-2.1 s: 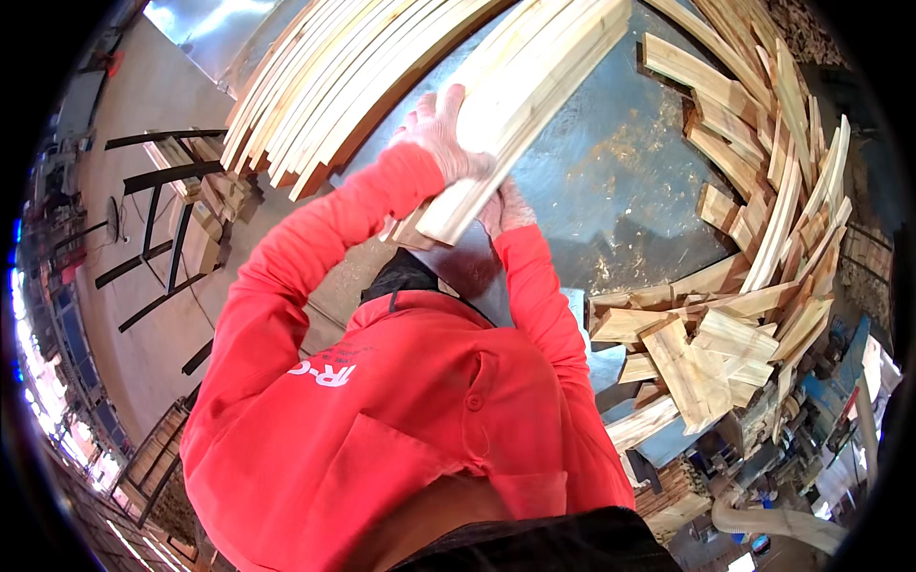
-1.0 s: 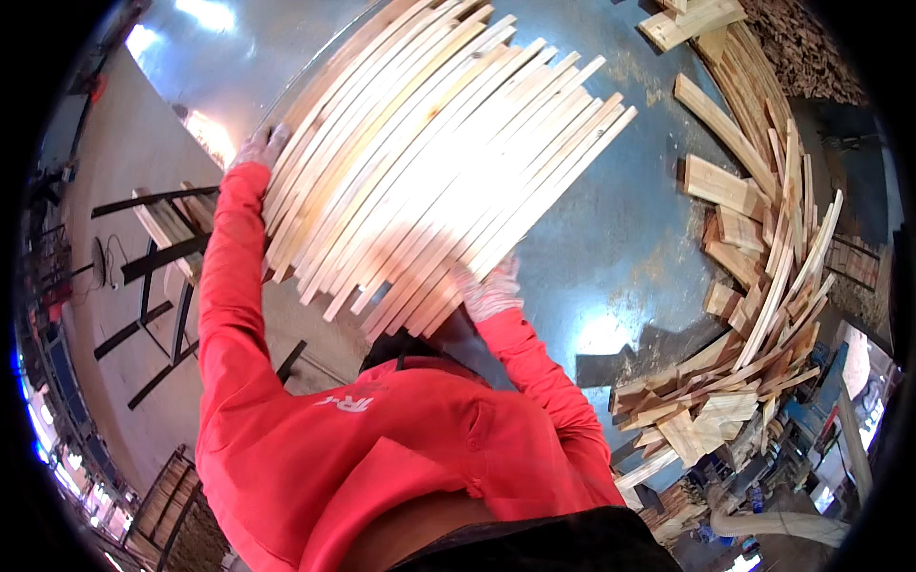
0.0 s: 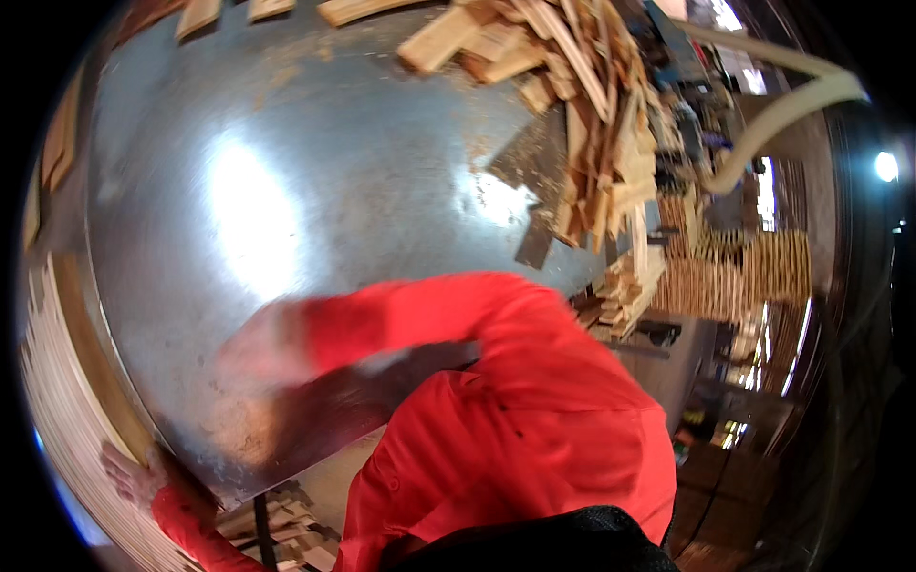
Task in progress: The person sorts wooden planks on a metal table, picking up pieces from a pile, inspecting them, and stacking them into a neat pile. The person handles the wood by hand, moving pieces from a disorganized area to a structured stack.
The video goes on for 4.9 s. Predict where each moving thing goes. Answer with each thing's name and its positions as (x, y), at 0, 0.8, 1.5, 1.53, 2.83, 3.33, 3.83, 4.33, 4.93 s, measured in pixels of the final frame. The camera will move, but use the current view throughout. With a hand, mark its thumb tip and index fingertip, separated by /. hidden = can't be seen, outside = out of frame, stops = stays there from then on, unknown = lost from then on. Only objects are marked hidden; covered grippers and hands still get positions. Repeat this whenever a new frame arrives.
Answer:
neat stack of wooden planks: (79, 415) (628, 329) stops
bundle of pale wooden planks: hidden (627, 201) (573, 203) (579, 198) (572, 226) (500, 248) (503, 249) (505, 235) (509, 248)
pale wooden plank: hidden hidden hidden hidden (617, 134) (533, 183) (494, 238) hidden hidden
pale wooden plank: hidden hidden hidden hidden hidden (625, 132) (561, 118) (553, 228) hidden
long knotty wooden plank: hidden hidden hidden hidden hidden (564, 137) (564, 137) (564, 137) (594, 47)
left hand: (135, 450)/(100, 449) (602, 181)/(590, 178) (558, 171)/(546, 168) (558, 171)/(544, 167) (538, 195)/(519, 188) (446, 227)/(421, 224) (440, 237)/(425, 232) (422, 242)/(411, 232) (449, 198)/(401, 221)
right hand: (260, 363)/(237, 343) (636, 153)/(635, 151) (611, 190)/(627, 171) (623, 173)/(648, 160) (620, 200)/(620, 175) (549, 191)/(526, 145) (568, 141)/(562, 113) (519, 258)/(510, 224) (501, 242)/(471, 188)

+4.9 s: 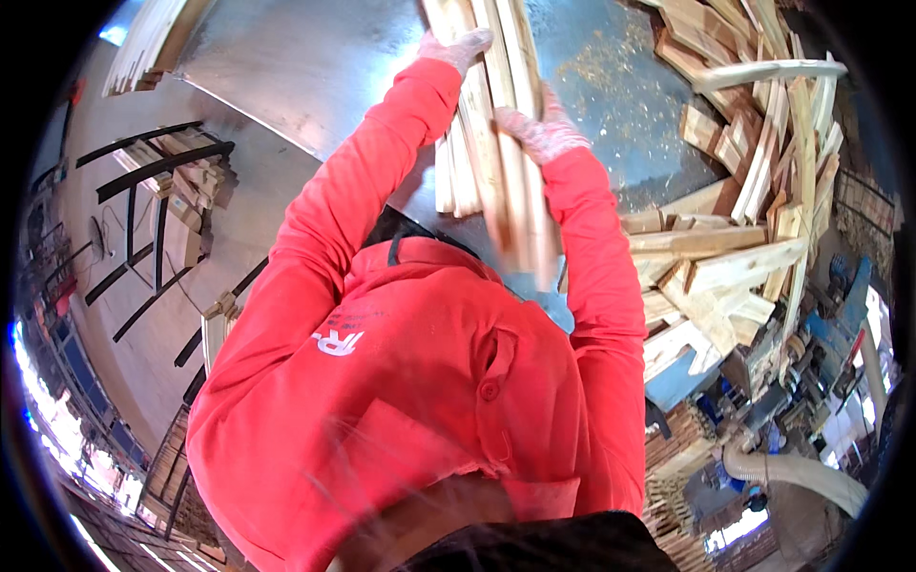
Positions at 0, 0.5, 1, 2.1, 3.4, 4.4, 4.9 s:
bundle of pale wooden planks: (490, 122) (445, 53) (378, 35) (217, 3) (205, 11) (205, 11) hidden
long pale wooden plank: hidden hidden hidden hidden (203, 10) (146, 171) hidden
left hand: (493, 34)/(457, 35) (426, 123)/(383, 59) (349, 82)/(392, 73) (175, 64)/(133, 88) (172, 131)/(174, 126) (165, 183)/(164, 189) (258, 158)/(269, 149)
right hand: (495, 118)/(539, 81) (433, 135)/(447, 110) (429, 40)/(427, 33) (212, 27)/(245, 10) (174, 59)/(203, 36) (188, 175)/(193, 148) (573, 107)/(615, 101)

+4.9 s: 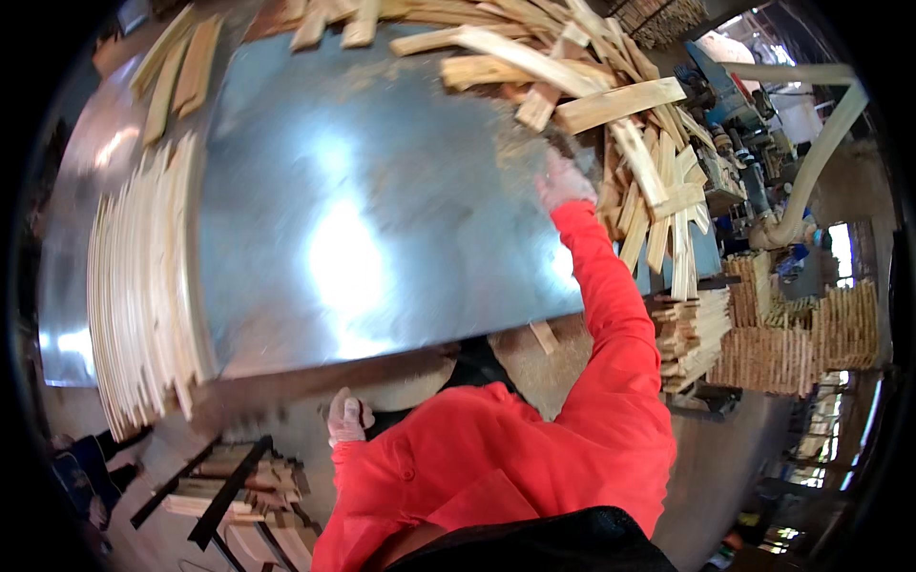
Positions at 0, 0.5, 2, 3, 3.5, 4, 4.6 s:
wide tan wooden plank: (621, 103) (613, 119) (479, 145) (209, 502) hidden hidden hidden
knotty wooden plank: (530, 60) (530, 60) (530, 60) (530, 60) (530, 60) (526, 86) (515, 176)
left hand: (349, 401)/(347, 390) (560, 138)/(535, 132) (482, 222)/(458, 214) (235, 499)/(236, 498) (338, 456)/(341, 449) (529, 196)/(523, 202) (550, 204)/(544, 208)
right hand: (539, 176)/(551, 153) (568, 167)/(561, 161) (512, 211)/(497, 191) (367, 454)/(351, 442) (492, 216)/(492, 187) (567, 135)/(568, 130) (543, 142)/(549, 127)

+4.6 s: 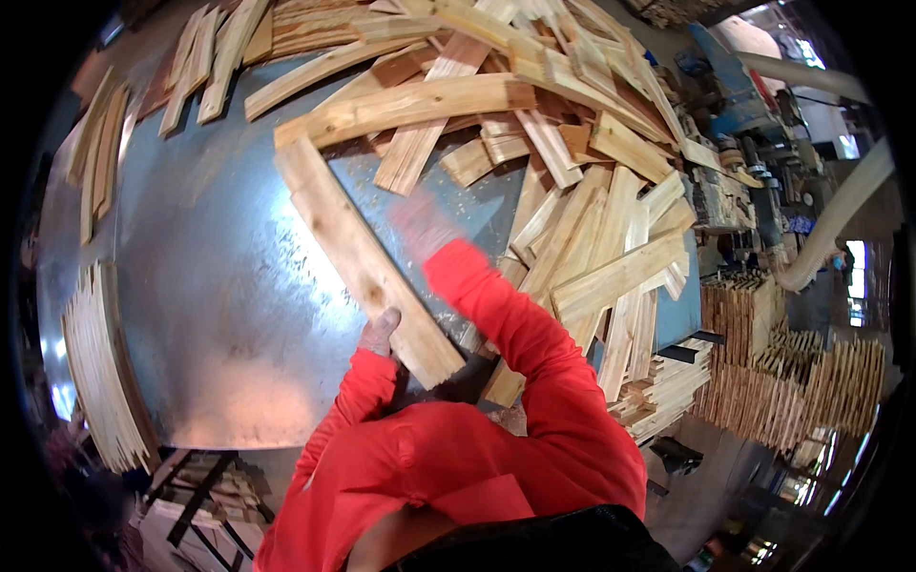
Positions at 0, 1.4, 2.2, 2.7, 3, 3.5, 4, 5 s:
knotty wooden plank: (365, 265) (258, 320) (237, 356) hidden hidden hidden hidden hidden
bunch of light wooden boards: (572, 243) (292, 282) (285, 321) (270, 307) (263, 308) (265, 323) (239, 310) (313, 290)
small stack of wooden planks: hidden hidden hidden (252, 353) (258, 353) (218, 356) (216, 332) (207, 332)
long tan wooden plank: hidden (273, 277) (267, 343) stops
left hand: (392, 311)/(400, 302) (274, 348)/(273, 350) (234, 373)/(239, 368) (237, 361)/(252, 352) (232, 369)/(242, 356) (215, 389)/(183, 380) (230, 397)/(191, 382) (233, 403)/(182, 390)
right hand: (396, 217)/(414, 186) (289, 350)/(290, 283) (290, 347)/(296, 322) (281, 426)/(280, 392) (283, 373)/(294, 320) (268, 371)/(285, 314) (230, 399)/(222, 354) (328, 358)/(363, 304)

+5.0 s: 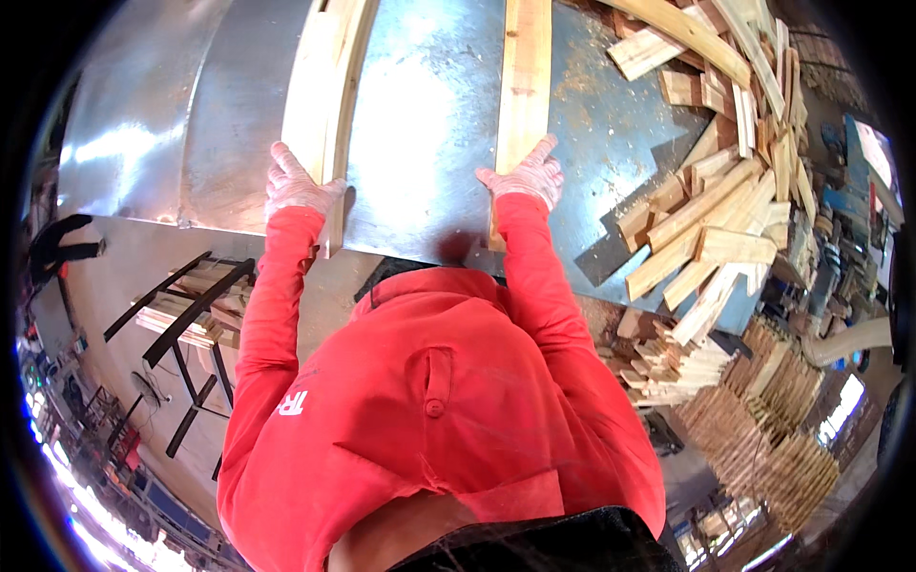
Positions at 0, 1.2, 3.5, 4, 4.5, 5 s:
bunch of light wooden boards: (524, 100) (361, 108) hidden hidden hidden hidden
small stack of wooden planks: (326, 100) (348, 111) (96, 237) (122, 205) (123, 180) (123, 180)
long tan wooden plank: (503, 111) (503, 111) (141, 393) (182, 321) (158, 343) (158, 343)
short pale wooden plank: hidden hidden hidden (138, 162) (159, 162) (196, 158)
left hand: (339, 181)/(273, 146) (333, 150)/(327, 163) (187, 405)/(187, 403) (211, 334)/(216, 333) (197, 361)/(198, 355) (199, 232)/(185, 200)
right hand: (490, 175)/(559, 141) (378, 178)/(382, 162) (159, 277)/(137, 260) (133, 178)/(150, 159) (165, 182)/(179, 175) (223, 183)/(240, 165)

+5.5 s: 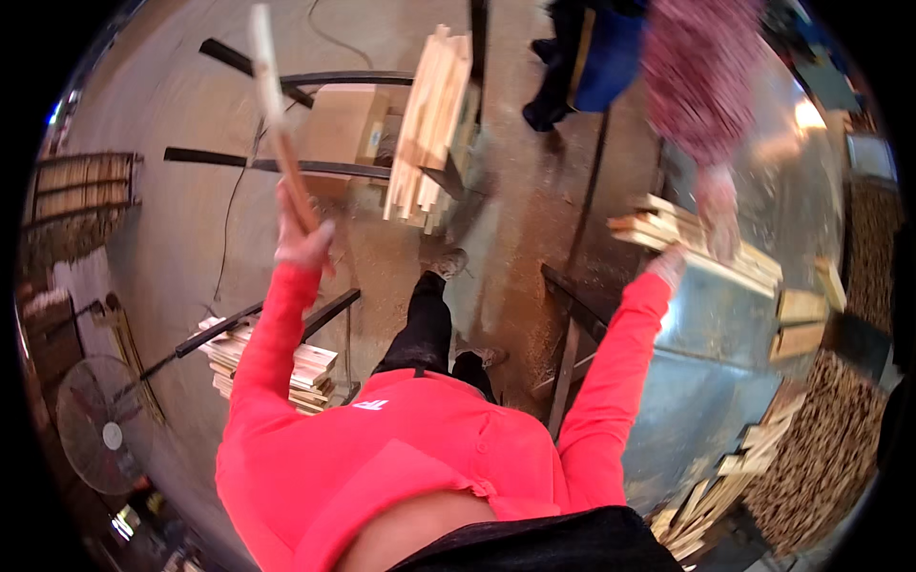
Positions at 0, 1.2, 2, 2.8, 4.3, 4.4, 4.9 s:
golden wooden plank: hidden outside outside (555, 571) (614, 489) (600, 490) (608, 492)
tan wooden plank: hidden outside outside outside (613, 511) (592, 505) (589, 510)
left hand: (331, 224)/(294, 180) (548, 485)/(554, 474) outside/(530, 570) outside/(551, 565) (593, 501)/(592, 494) (592, 501)/(593, 492) (584, 499)/(580, 495)
right hand: (682, 245)/(676, 254) (546, 569)/outside outside (507, 566)/outside (580, 525)/(591, 526) (567, 547)/(576, 558) (550, 540)/(564, 540)

